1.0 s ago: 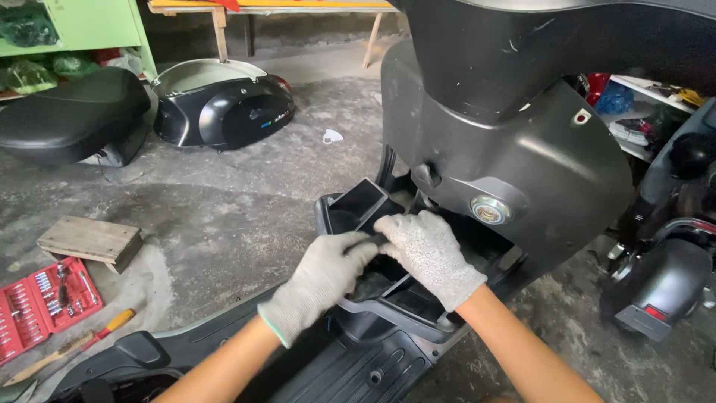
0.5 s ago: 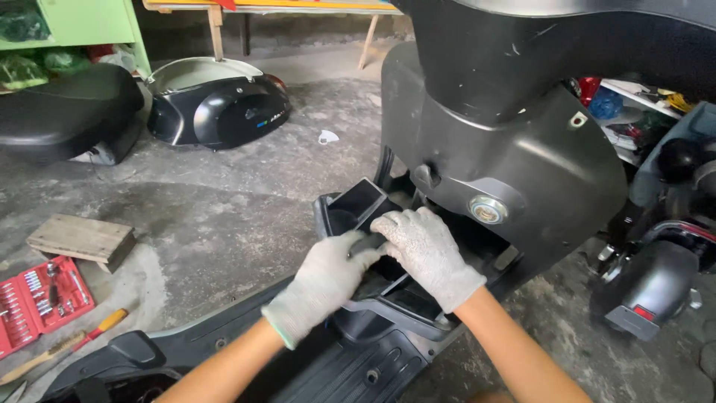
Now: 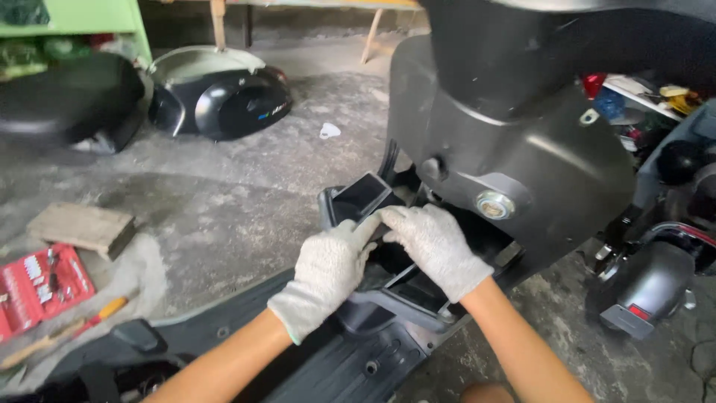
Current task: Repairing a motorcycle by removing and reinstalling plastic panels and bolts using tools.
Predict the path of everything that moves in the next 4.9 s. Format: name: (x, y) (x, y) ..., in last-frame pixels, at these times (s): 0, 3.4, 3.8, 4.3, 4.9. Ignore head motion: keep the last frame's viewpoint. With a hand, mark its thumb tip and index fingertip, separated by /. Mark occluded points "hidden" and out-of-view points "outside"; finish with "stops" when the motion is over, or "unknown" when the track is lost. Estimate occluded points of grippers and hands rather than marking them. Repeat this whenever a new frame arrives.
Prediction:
socket nut driver with dark handle: (378, 229) (394, 240) (394, 236) (394, 229) (395, 225)
left hand: (380, 238)/(375, 218) (405, 227)/(408, 239) (405, 220)/(399, 220) (384, 232)/(389, 244) (380, 226)/(379, 244)
right hand: (385, 239)/(383, 218) outside/(477, 380) (422, 218)/(417, 208) (422, 230)/(422, 219) (436, 278)/(449, 259)

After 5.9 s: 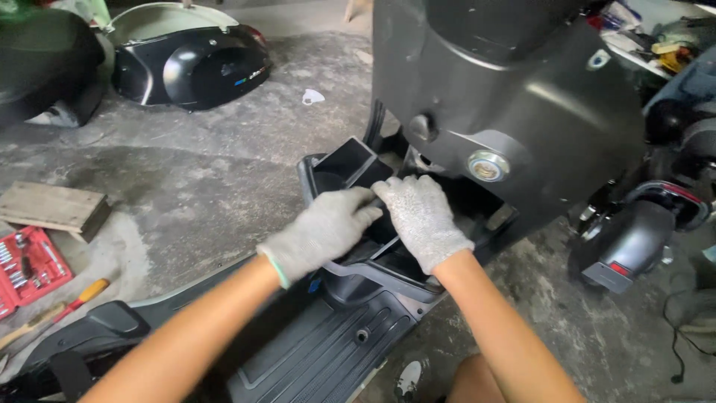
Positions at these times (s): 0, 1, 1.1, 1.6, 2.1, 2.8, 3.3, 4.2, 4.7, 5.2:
left hand: (382, 211)/(378, 193) (363, 218)/(347, 218) (365, 223)/(350, 223) (371, 215)/(348, 223) (378, 212)/(356, 215) (376, 218)/(355, 222) (365, 213)/(355, 203) (363, 232)/(356, 230) (370, 229)/(359, 223) (375, 222)/(358, 235)
right hand: (390, 203)/(383, 192) (373, 214)/(371, 192) (375, 213)/(371, 193) (381, 210)/(374, 191) (382, 209)/(371, 192) (376, 228)/(379, 208) (379, 190)/(377, 222) (375, 190)/(378, 227) (372, 189)/(374, 218) (375, 190)/(378, 220)

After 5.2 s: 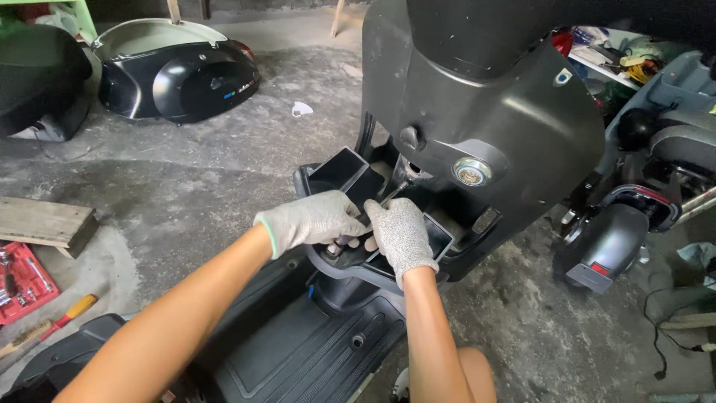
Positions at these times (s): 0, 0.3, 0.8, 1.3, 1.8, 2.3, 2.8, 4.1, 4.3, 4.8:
socket nut driver with dark handle: (366, 215) (385, 199) (384, 200) (380, 202) (367, 213) (382, 201) (381, 203) (364, 213) (379, 198) (378, 200)
left hand: (368, 233)/(352, 246) (361, 230)/(352, 218) (356, 241)/(347, 243) (366, 227)/(361, 239) (365, 220)/(347, 224) (365, 220)/(348, 220) (353, 222)/(344, 221) (366, 242)/(365, 249) (351, 234)/(346, 227) (373, 239)/(365, 248)
right hand: (367, 202)/(370, 231) (365, 198)/(372, 227) (365, 198)/(369, 231) (365, 201)/(369, 227) (366, 199)/(367, 224) (369, 199)/(369, 226) (363, 201)/(369, 229) (362, 199)/(365, 224) (359, 197)/(369, 224) (364, 195)/(369, 216)

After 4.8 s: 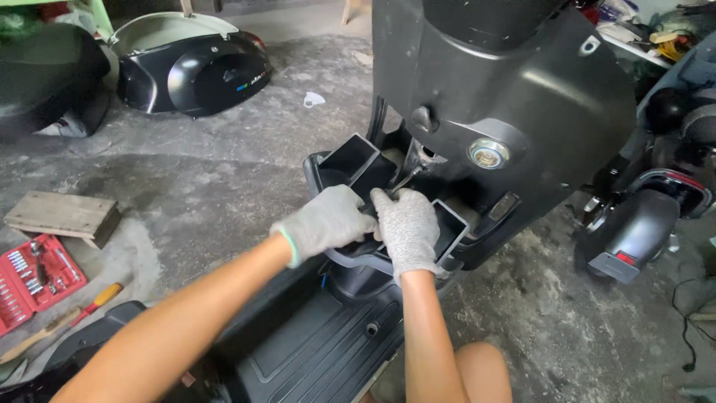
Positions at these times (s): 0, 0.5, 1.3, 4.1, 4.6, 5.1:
left hand: (383, 233)/(376, 242) (376, 219)/(370, 234) (384, 230)/(374, 239) (397, 197)/(391, 213) (396, 202)/(386, 204) (378, 190)/(373, 190)

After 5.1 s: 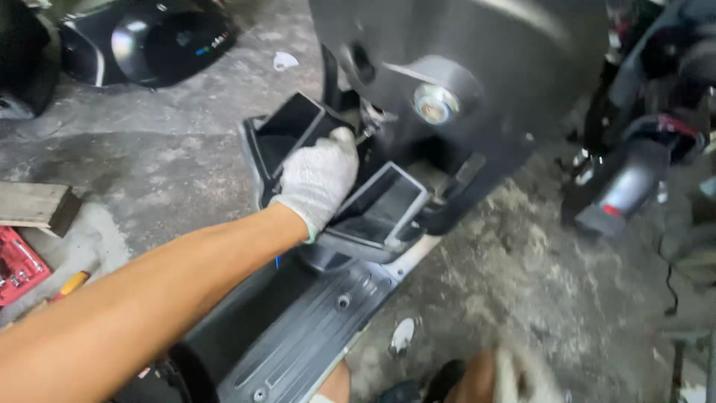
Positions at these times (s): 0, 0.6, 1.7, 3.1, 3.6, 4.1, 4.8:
socket nut driver with dark handle: (354, 144) (316, 166) (416, 286) (371, 389) outside (384, 397) (390, 387)
left hand: (345, 152)/(339, 153) (321, 183)/(311, 194) (489, 163)/(482, 149) outside/(351, 371) outside outside (392, 401)/(381, 396)

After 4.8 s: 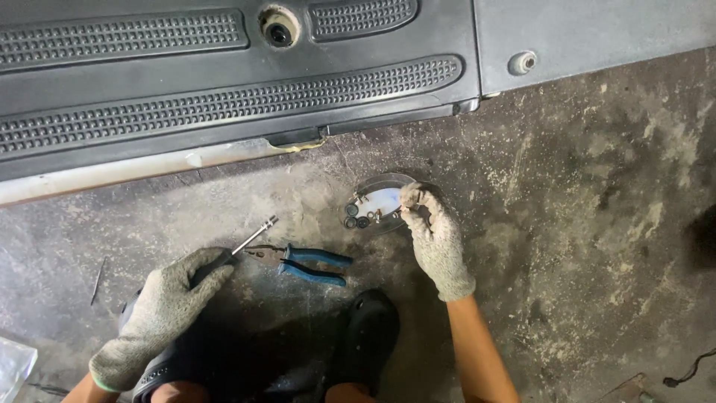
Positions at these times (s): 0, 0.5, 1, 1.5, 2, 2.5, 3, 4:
socket nut driver with dark handle: (232, 254) (200, 232) stops
small metal bolt: (404, 208) (432, 207) hidden hidden hidden hidden hidden hidden
left hand: (227, 273)/(223, 255) (195, 247)/(193, 227) (305, 318)/(317, 298) (275, 303)/(281, 289) (291, 316)/(291, 304) (291, 315)/(301, 301) (282, 294)/(282, 308) (298, 296)/(297, 292)
right hand: (405, 210)/(404, 203) (437, 220)/(438, 199) (311, 312)/(303, 282) (367, 255)/(366, 243) (295, 305)/(286, 321) (302, 303)/(293, 319) (302, 304)/(311, 292) (300, 307)/(299, 293)

